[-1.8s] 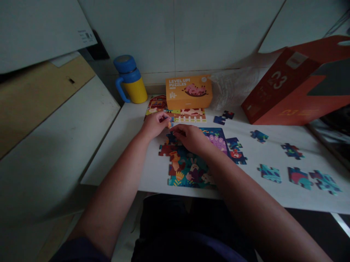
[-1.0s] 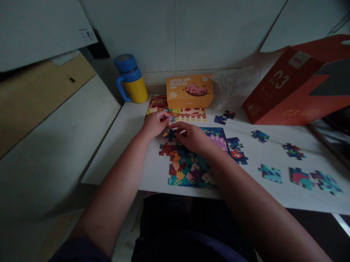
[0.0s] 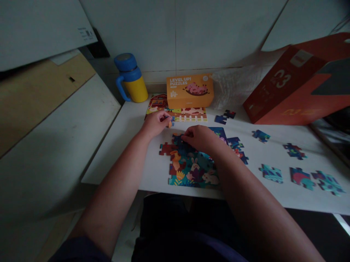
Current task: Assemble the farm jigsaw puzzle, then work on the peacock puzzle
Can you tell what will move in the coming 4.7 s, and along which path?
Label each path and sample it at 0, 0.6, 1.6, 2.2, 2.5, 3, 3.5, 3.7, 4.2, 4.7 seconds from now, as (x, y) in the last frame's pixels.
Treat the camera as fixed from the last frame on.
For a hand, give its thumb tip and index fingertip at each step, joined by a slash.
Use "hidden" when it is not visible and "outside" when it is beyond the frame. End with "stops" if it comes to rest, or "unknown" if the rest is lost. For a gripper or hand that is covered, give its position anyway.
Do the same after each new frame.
orange and blue puzzle piece: (171, 122) (170, 122) (170, 121) (176, 128) (177, 130) stops
left hand: (172, 118)/(170, 120) (172, 118)/(171, 120) (171, 117)/(170, 119) (177, 121)/(176, 124) (178, 125)/(178, 127) (178, 129)/(177, 126) (179, 133)/(178, 127) (179, 132)/(178, 127) stops
right hand: (184, 138)/(186, 141) (184, 138)/(185, 138) (179, 142)/(177, 138) (192, 130)/(189, 132) (188, 134)/(187, 137) (188, 137)/(186, 137) (187, 137)/(186, 136) (187, 137)/(186, 136) (187, 137)/(185, 135) (200, 138)/(201, 136)

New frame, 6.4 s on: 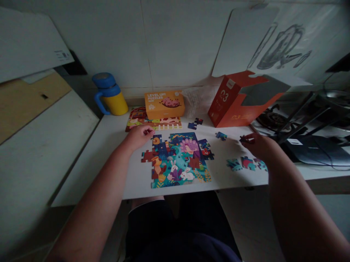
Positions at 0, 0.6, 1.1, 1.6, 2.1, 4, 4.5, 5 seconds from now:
navy and dark red puzzle piece: (246, 139) (173, 149) (150, 144) (147, 147) stops
left hand: (155, 132)/(154, 134) (171, 152)/(168, 152) (152, 141)/(153, 141) (149, 144)/(151, 144) (152, 147)/(150, 144) stops
right hand: (241, 143)/(244, 142) (171, 156)/(178, 158) (172, 172)/(174, 175) stops

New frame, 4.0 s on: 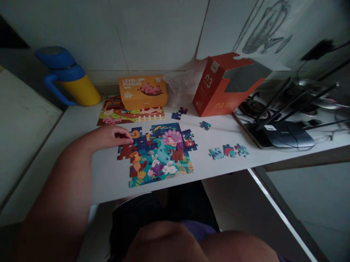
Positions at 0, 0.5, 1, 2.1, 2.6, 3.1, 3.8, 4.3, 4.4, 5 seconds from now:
teal leafy corner puzzle piece: (216, 154) (216, 154) (216, 154) (201, 147) (157, 149) (147, 139) (126, 118) (129, 119) (130, 120) (124, 117)
teal and purple leafy puzzle piece: (241, 150) (241, 150) (241, 150) (241, 150) (241, 150) (241, 150) (240, 149) (215, 144) (209, 142) (157, 143)
left hand: (131, 142)/(130, 142) (134, 141)/(129, 140) (132, 141)/(129, 139) (134, 132)/(131, 134) (154, 156)/(157, 153) (147, 145)/(147, 136) (130, 122)/(124, 114) (133, 122)/(128, 116) (133, 123)/(129, 116) (127, 118)/(122, 114)

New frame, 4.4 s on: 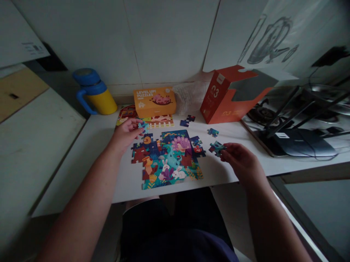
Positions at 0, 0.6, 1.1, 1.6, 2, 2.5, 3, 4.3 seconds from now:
teal leafy corner puzzle piece: (143, 127) (139, 124) (139, 125) (140, 125) (139, 125) (141, 125) (140, 127) (150, 135)
teal and purple leafy puzzle piece: (217, 148) (167, 148) (147, 167) (156, 150) (156, 136) (156, 136) (154, 136) (154, 130)
left hand: (147, 129)/(142, 123) (142, 125)/(137, 121) (140, 126)/(137, 122) (141, 126)/(138, 123) (140, 125)/(137, 122) (141, 126)/(138, 123) (141, 126)/(138, 123) (151, 131)/(150, 134)
right hand: (222, 151)/(224, 147) (174, 153)/(171, 142) (155, 173)/(154, 163) (165, 152)/(163, 146) (163, 135)/(160, 131) (163, 135)/(160, 132) (160, 135)/(161, 133) (154, 138)/(155, 140)

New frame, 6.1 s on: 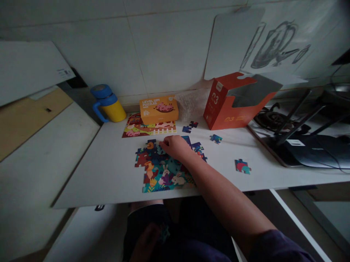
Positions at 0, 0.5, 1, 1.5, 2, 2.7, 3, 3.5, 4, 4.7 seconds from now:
teal leafy corner puzzle piece: (164, 232) (152, 207) (136, 185) (134, 183) (135, 186) (140, 164) (134, 161) (135, 168) (127, 174) (126, 189)
teal and purple leafy puzzle piece: (165, 233) (154, 208) (138, 186) stops
left hand: (161, 229)/(160, 236) (146, 206)/(150, 202) (132, 182)/(137, 176) (136, 185)/(139, 181) (141, 188)/(140, 183) (140, 169)/(140, 170) (130, 164)/(129, 161) (129, 165)/(134, 160) (122, 174)/(120, 170) (123, 192)/(121, 187)
right hand: (161, 143)/(166, 149) (162, 143)/(167, 149) (162, 143)/(167, 150) (162, 144)/(168, 150) (160, 144)/(167, 150) (147, 159)/(147, 161) (147, 154)/(149, 159) (149, 151)/(154, 157) stops

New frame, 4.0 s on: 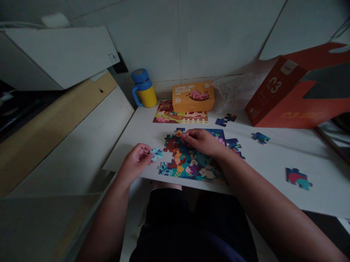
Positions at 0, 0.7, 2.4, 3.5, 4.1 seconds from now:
teal leafy corner puzzle piece: (156, 154) (155, 167) stops
left hand: (154, 154)/(152, 150) (154, 169)/(151, 165) (155, 182)/(158, 183) unknown

